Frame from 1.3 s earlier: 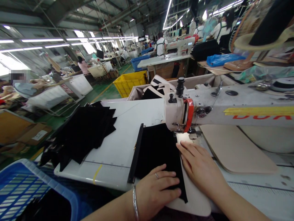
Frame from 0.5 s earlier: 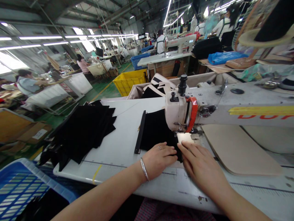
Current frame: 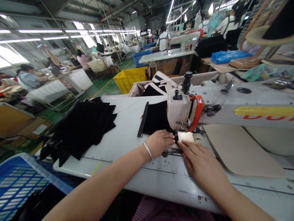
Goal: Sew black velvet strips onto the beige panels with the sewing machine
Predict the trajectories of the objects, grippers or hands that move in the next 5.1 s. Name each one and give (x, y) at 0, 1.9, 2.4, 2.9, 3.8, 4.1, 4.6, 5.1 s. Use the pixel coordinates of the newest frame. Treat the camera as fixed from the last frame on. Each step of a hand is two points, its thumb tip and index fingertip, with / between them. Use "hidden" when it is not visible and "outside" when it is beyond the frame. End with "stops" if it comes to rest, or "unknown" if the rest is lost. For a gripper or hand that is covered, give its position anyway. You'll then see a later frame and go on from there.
beige panel: (240, 151) (236, 146) (245, 194) (189, 195) (185, 184) (179, 170) (180, 170) (181, 175)
right hand: (185, 156)/(179, 143) (230, 159)/(226, 144) outside/(226, 196) unknown

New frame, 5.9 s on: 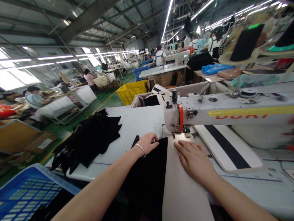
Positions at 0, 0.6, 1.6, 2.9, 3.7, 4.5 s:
beige panel: (184, 183) (189, 185) (194, 184) (192, 181) (192, 180) (194, 183)
black velvet piece with zipper: (146, 178) (156, 181) (163, 180) (163, 179) (164, 178) (165, 181)
left hand: (158, 143)/(157, 141) (165, 142)/(164, 141) (172, 142)/(176, 140) (173, 143)/(177, 144) (171, 151)/(177, 144) (172, 149)/(177, 143)

